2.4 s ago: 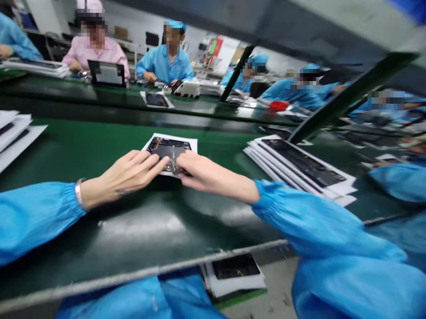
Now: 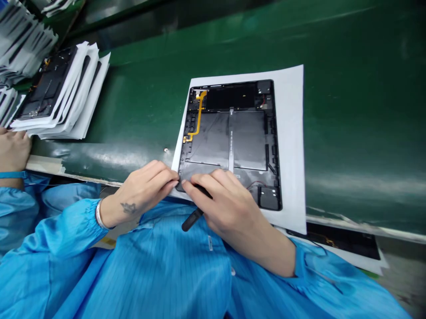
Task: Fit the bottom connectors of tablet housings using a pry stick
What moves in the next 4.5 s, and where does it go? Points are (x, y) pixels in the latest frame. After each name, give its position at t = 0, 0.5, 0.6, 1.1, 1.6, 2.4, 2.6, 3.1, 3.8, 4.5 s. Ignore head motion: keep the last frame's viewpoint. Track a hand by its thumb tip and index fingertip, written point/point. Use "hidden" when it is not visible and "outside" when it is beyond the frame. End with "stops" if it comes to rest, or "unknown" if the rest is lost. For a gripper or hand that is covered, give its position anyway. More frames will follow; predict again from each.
black tablet housing on white sheet: (230, 144) (231, 143) (231, 143) (221, 142) (212, 145) (209, 141) (209, 143) (209, 141) (214, 146) (214, 146)
black pry stick: (197, 213) (192, 214) (192, 215) hidden hidden hidden hidden hidden hidden (216, 229)
left hand: (176, 182)/(177, 181) (165, 186)/(177, 179) (165, 190)/(178, 181) (177, 188)/(184, 170) (178, 189)/(188, 167) (178, 188)/(188, 168) (178, 189)/(188, 168) (176, 189)/(188, 169) (171, 186)/(178, 162) (172, 190)/(185, 183)
right hand: (199, 189)/(185, 187) (192, 194)/(182, 187) (190, 195)/(183, 190) (197, 191)/(190, 166) (198, 185)/(182, 180) (196, 187)/(181, 183) (195, 188)/(183, 183) (183, 188)/(186, 187) (204, 186)/(187, 169) (204, 208)/(189, 197)

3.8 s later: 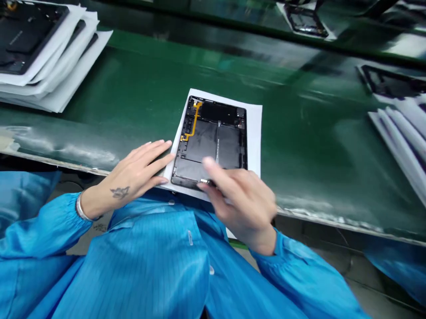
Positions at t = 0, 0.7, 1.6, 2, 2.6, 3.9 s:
black pry stick: hidden (209, 215) (211, 188) (213, 188) (221, 192) (221, 227)
left hand: (166, 179)/(177, 156) (166, 182)/(180, 176) (182, 189)/(182, 179) (170, 184)/(178, 178) (170, 183)/(178, 179) (182, 188)/(191, 181)
right hand: (205, 177)/(197, 160) (196, 200)/(190, 188) (190, 182)/(183, 186) (191, 181)/(185, 185) (199, 185)/(191, 186) (204, 205)/(197, 200)

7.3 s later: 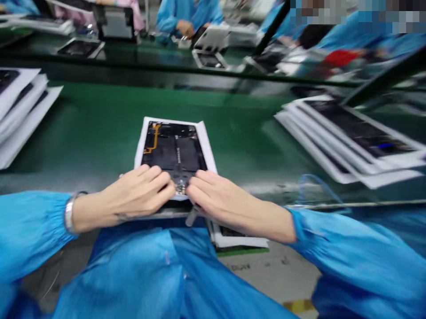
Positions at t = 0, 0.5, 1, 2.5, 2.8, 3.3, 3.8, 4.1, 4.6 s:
black tablet housing on white sheet: (173, 154) (166, 169) (168, 165) (172, 165) (174, 165) (173, 164) (159, 164) (153, 164) (147, 165)
black pry stick: (194, 213) (175, 210) (159, 208) (167, 215) (161, 224) (156, 225) hidden hidden hidden
left hand: (164, 187)/(166, 183) (130, 197)/(133, 195) (142, 196)/(140, 194) (140, 191)/(141, 194) (137, 199)/(138, 198) (129, 205)/(138, 196) (136, 206)/(143, 189) (140, 207)/(149, 183) (142, 205)/(149, 183)

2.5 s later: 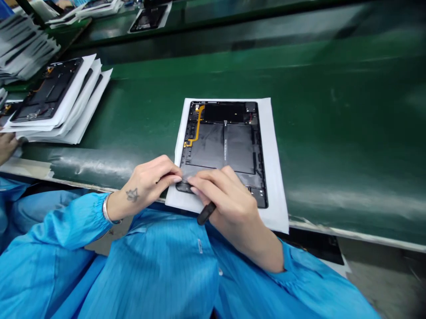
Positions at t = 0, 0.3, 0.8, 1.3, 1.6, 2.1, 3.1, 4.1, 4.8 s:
black tablet housing on white sheet: (223, 152) (225, 150) (225, 148) (172, 151) (165, 148) (161, 150) (163, 150) (169, 156) (170, 150)
black pry stick: (208, 208) (199, 214) (193, 214) hidden hidden hidden hidden (217, 224) (214, 188)
left hand: (179, 176)/(179, 179) (175, 183)/(176, 182) (167, 188)/(176, 181) (174, 190)/(182, 173) (178, 191)/(189, 169) (179, 190)/(189, 168) (179, 190)/(189, 171) (170, 188)/(183, 179) (192, 216)/(195, 181)
right hand: (196, 185)/(188, 183) (193, 194)/(184, 184) (191, 194)/(183, 185) (200, 187)/(192, 167) (201, 187)/(182, 177) (200, 187)/(183, 180) (187, 192)/(189, 191) (203, 208)/(194, 195) (195, 181)/(186, 186)

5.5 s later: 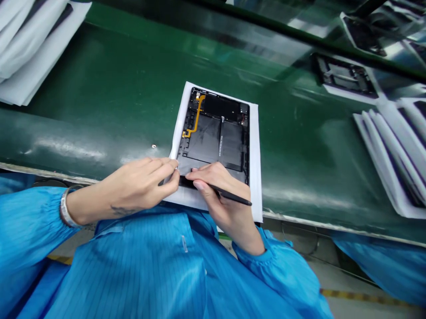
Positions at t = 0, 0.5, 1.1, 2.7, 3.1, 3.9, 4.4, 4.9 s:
black tablet housing on white sheet: (215, 142) (214, 142) (215, 143) hidden outside stops
black tablet housing on white sheet: (346, 76) (346, 76) (346, 76) (346, 76) (346, 76) outside hidden (207, 141)
black pry stick: (218, 190) (245, 206) (233, 222) (313, 188) (299, 187) hidden hidden outside
left hand: (167, 180)/(175, 174) (168, 181)/(172, 179) (174, 185)/(186, 177) outside (279, 58)/(293, 48) (284, 64)/(294, 58) (287, 26)/(289, 29) (217, 201)/(213, 195)
right hand: (196, 181)/(187, 183) (222, 191)/(212, 192) (209, 205)/(201, 200) (294, 174)/(279, 166) (291, 174)/(272, 171) unknown

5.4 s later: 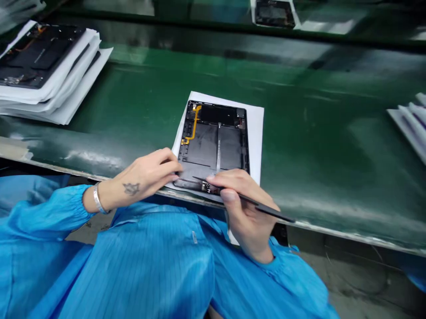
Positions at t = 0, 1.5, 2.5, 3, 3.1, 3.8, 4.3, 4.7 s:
black tablet housing on white sheet: (214, 148) (225, 143) (219, 143) (202, 146) (200, 146) (198, 142) (202, 140) (210, 149)
black pry stick: (245, 199) (191, 203) hidden hidden hidden hidden hidden (249, 202)
left hand: (174, 174)/(180, 173) (174, 175)/(174, 177) (166, 184)/(172, 179) (170, 183)/(181, 164) (170, 182)/(182, 164) (170, 183)/(182, 165) (170, 181)/(182, 164) (159, 179)/(171, 162)
right hand: (222, 187)/(207, 181) (195, 184)/(180, 179) (188, 192)/(186, 162) (193, 181)/(177, 173) (191, 181)/(177, 175) (180, 182)/(181, 182) (177, 183)/(181, 188) (230, 183)/(224, 162)

